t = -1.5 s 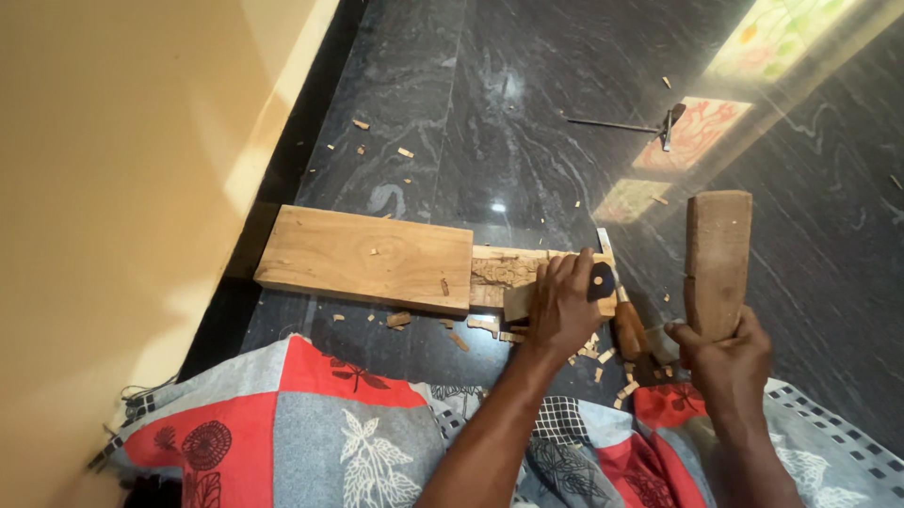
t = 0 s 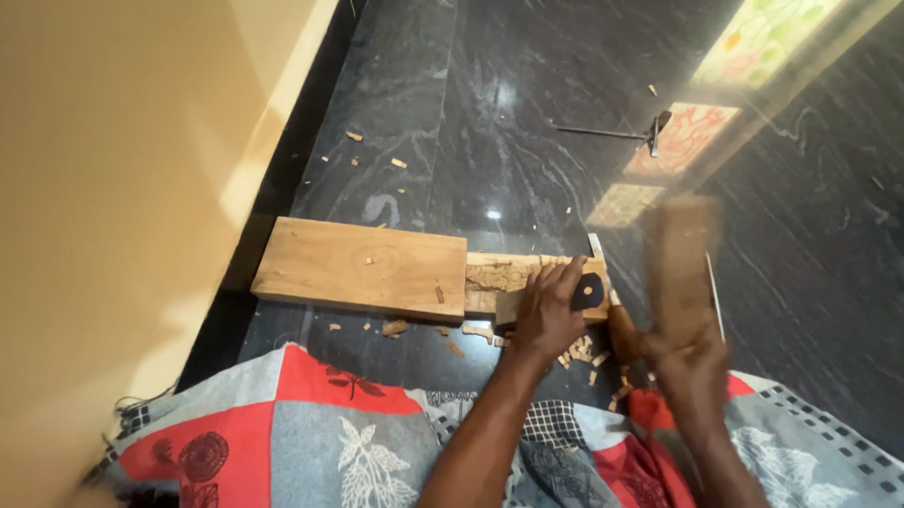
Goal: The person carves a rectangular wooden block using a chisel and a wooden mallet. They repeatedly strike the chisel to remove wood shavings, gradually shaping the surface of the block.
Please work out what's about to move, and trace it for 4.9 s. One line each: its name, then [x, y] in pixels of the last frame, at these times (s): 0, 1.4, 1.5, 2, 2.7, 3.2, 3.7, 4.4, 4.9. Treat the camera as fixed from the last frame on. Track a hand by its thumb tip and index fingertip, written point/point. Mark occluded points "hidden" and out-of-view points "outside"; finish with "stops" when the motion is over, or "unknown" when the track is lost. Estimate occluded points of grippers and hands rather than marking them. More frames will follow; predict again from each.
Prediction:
wooden block mallet: [684, 279] [780, 273] [669, 292] [714, 275] [713, 284] [772, 272] [786, 273] [789, 272] [649, 278]
right hand: [645, 328]/[660, 321] [679, 323]/[700, 324] [639, 335]/[666, 317] [651, 322]/[675, 319] [659, 328]/[686, 315] [690, 314]/[728, 310] [694, 311]/[733, 311] [694, 313]/[733, 312] [633, 326]/[661, 304]

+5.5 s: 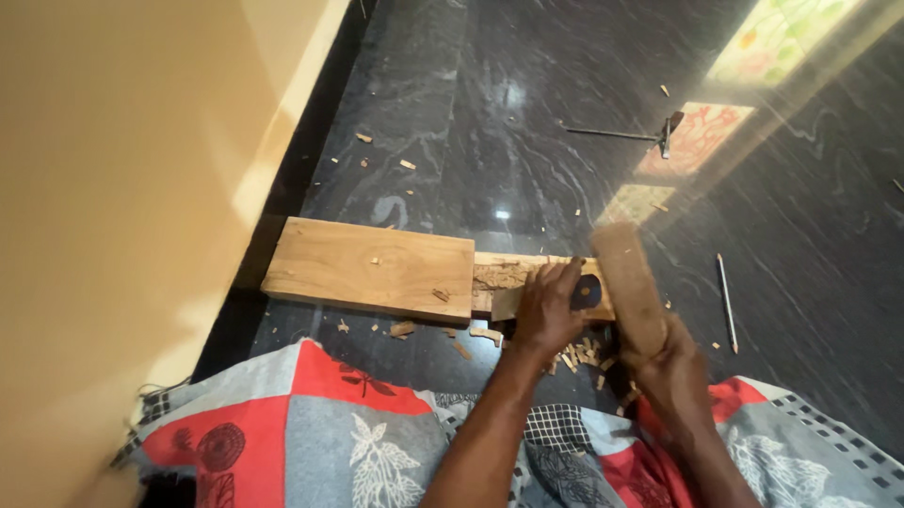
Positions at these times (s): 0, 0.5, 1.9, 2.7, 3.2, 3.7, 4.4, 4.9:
wooden block mallet: [631, 294] [752, 271] [714, 288] [760, 286] [767, 275] [653, 275] [691, 276] [693, 270]
wide flat chisel blade with dark rounded end: [547, 299] [552, 303] [549, 303] [572, 315] [547, 298] [542, 297] [543, 298] [536, 295]
left hand: [582, 308]/[578, 258] [593, 320]/[589, 259] [563, 314]/[582, 268] [624, 329]/[623, 280] [571, 298]/[582, 256] [587, 309]/[575, 253] [565, 305]/[575, 256] [565, 307]/[565, 254]
right hand: [633, 321]/[653, 317] [673, 318]/[702, 308] [634, 329]/[647, 345] [691, 328]/[725, 321] [688, 322]/[728, 311] [630, 323]/[658, 309] [629, 319]/[662, 319] [633, 323]/[656, 319]

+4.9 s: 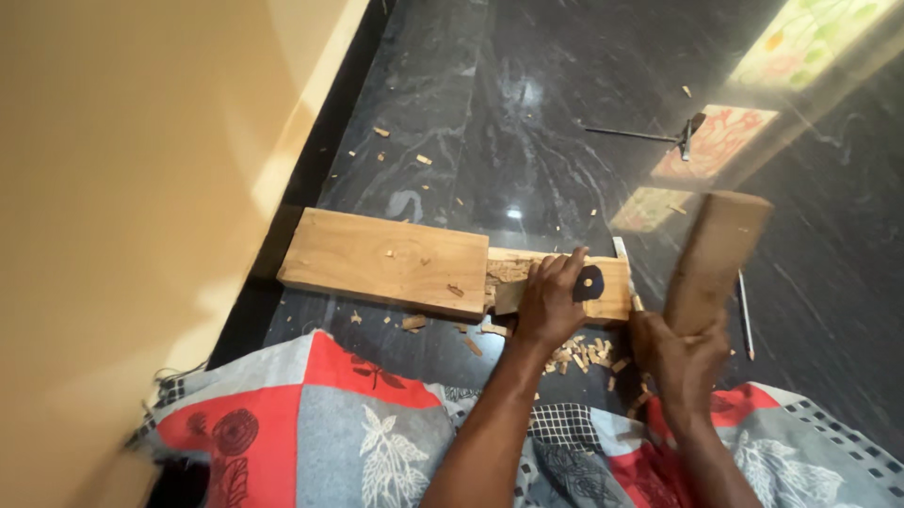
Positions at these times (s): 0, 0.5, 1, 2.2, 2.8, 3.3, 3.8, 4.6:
wooden block mallet: [710, 271] [673, 274] [630, 284] [711, 283] [730, 324] [714, 317] [715, 311] [717, 309]
wide flat chisel blade with dark rounded end: [549, 291] [545, 294] [543, 292] [397, 191] [438, 251] [472, 261] [477, 260] [600, 314]
left hand: [578, 304]/[581, 251] [578, 303]/[581, 253] [577, 293]/[578, 249] [404, 186]/[383, 144] [437, 224]/[421, 195] [482, 229]/[468, 199] [476, 229]/[468, 201] [640, 313]/[642, 272]
right hand: [647, 323]/[671, 319] [633, 319]/[657, 310] [621, 342]/[646, 311] [678, 330]/[704, 321] [699, 359]/[701, 377] [680, 363]/[716, 363] [687, 357]/[725, 346] [690, 358]/[728, 352]

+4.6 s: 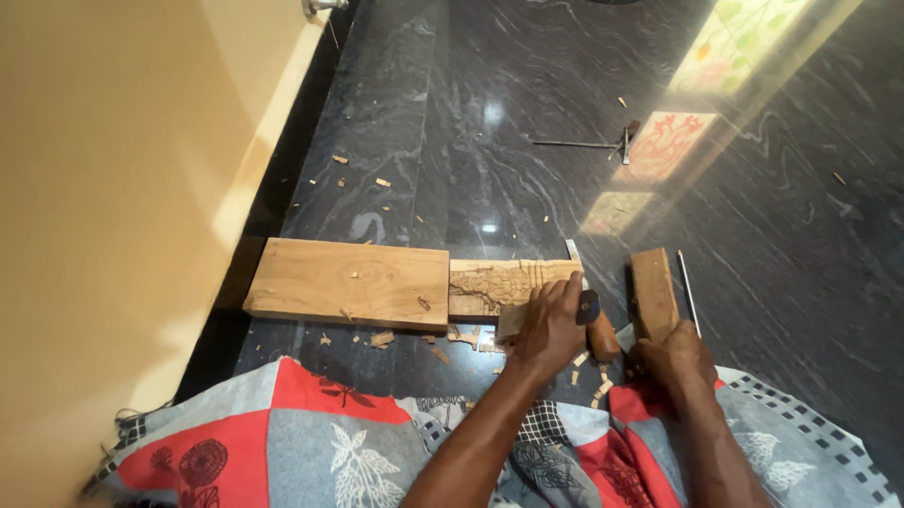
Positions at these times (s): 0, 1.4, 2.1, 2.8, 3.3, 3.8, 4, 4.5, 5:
wooden block mallet: [655, 299] [649, 301] [698, 298] [613, 299] [715, 293] [672, 292] [604, 311] [652, 298] [654, 296]
wide flat chisel blade with dark rounded end: [548, 316] [535, 312] [546, 309] [538, 305] [539, 308] [527, 311] [529, 309] stops
left hand: [583, 311]/[580, 272] [561, 310]/[567, 286] [580, 306]/[580, 268] [571, 301]/[573, 269] [556, 314]/[569, 274] [554, 310]/[562, 276] [557, 305]/[565, 276] [547, 312]/[561, 276] [535, 313]/[554, 269]
right hand: [637, 348]/[671, 337] [617, 351]/[643, 337] [652, 342]/[679, 336] [612, 356]/[643, 327] [628, 343]/[664, 335] [625, 339]/[642, 332] [604, 358]/[630, 336] [614, 338]/[628, 329] [603, 343]/[625, 327]

